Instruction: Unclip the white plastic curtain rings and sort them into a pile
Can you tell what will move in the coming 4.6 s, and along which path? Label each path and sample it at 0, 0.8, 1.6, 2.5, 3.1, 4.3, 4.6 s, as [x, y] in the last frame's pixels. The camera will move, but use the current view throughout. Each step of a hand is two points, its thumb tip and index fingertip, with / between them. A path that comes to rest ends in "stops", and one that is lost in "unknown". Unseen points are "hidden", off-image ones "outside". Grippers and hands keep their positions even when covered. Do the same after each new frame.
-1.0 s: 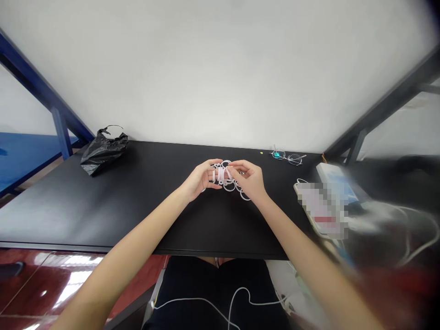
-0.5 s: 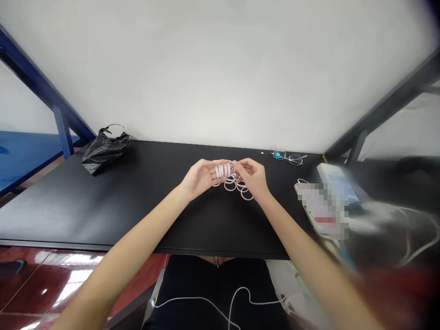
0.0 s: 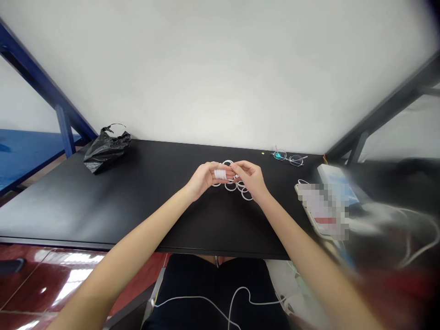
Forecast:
bunch of white plastic curtain rings: [220, 174] [226, 170] [227, 172] [217, 179] [218, 181] [217, 180] [210, 171]
left hand: [219, 164]/[231, 171] [234, 189]/[237, 196] [226, 176]/[224, 168] [227, 185]/[229, 182] [222, 187]/[231, 178] [221, 183]/[230, 177] [225, 175]/[223, 176]
right hand: [230, 165]/[229, 168] [225, 175]/[221, 169] [221, 183]/[224, 172] [213, 191]/[212, 186] [211, 194]/[211, 189] [214, 183]/[209, 195] [213, 188]/[208, 199]

